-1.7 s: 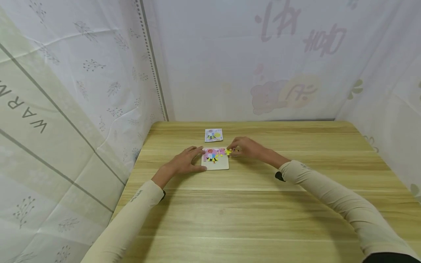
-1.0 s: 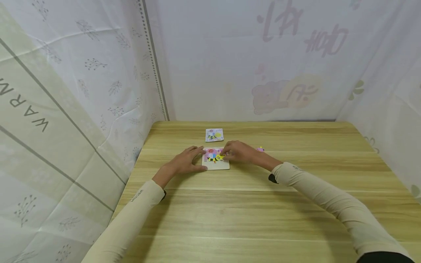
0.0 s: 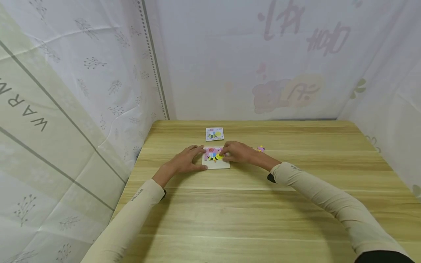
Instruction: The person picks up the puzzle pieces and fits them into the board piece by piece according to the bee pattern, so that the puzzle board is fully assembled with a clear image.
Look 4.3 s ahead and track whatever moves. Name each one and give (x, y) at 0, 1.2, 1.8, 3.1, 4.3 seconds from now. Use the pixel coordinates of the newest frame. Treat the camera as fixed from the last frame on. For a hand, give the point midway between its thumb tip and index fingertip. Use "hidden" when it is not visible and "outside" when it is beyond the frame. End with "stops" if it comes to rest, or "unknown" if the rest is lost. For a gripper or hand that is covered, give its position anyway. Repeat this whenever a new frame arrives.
pink corner puzzle piece: hidden (236, 153) (233, 153) (212, 161) (207, 165)
right hand: (218, 159) (231, 153) (228, 154) (207, 163) (201, 167)

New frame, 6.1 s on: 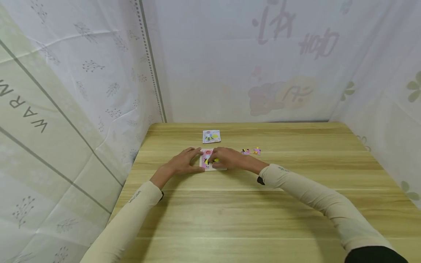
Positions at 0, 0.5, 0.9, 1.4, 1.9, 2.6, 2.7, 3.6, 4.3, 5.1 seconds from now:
pink puzzle piece with bee stripes: (246, 152) (246, 152) (246, 152) (246, 152) (246, 152) (246, 152) (246, 152) (245, 154) (242, 153) (238, 156)
right hand: (206, 165) (213, 163) (218, 162) (226, 157) (235, 153) (240, 154) (239, 154) (239, 156) (237, 155) (234, 157)

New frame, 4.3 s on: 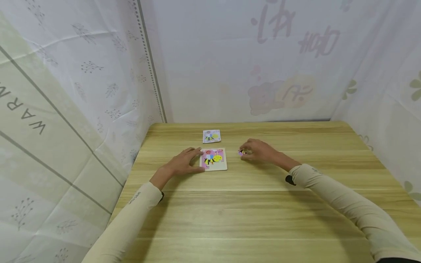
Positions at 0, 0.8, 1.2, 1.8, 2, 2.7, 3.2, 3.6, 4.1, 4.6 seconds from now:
pink puzzle piece with bee stripes: (242, 153) (238, 156) (236, 156) (231, 155) (228, 155) (219, 160) (213, 163) (211, 165) stops
right hand: (237, 155) (234, 157) (232, 156) (227, 156) (224, 157) (215, 161) (209, 165) (207, 167) stops

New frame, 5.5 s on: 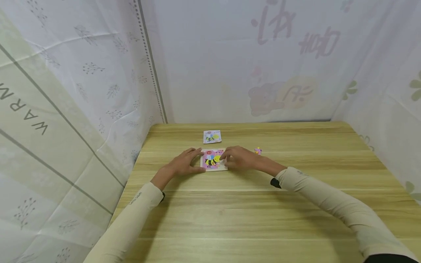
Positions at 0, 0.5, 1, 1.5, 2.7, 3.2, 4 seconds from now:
pink puzzle piece with orange patch: (258, 151) (258, 151) (258, 151) (258, 151) (232, 160) (222, 164) (220, 166)
right hand: (219, 163) (238, 155) (251, 151) (252, 152) (227, 162) (218, 165) (216, 166)

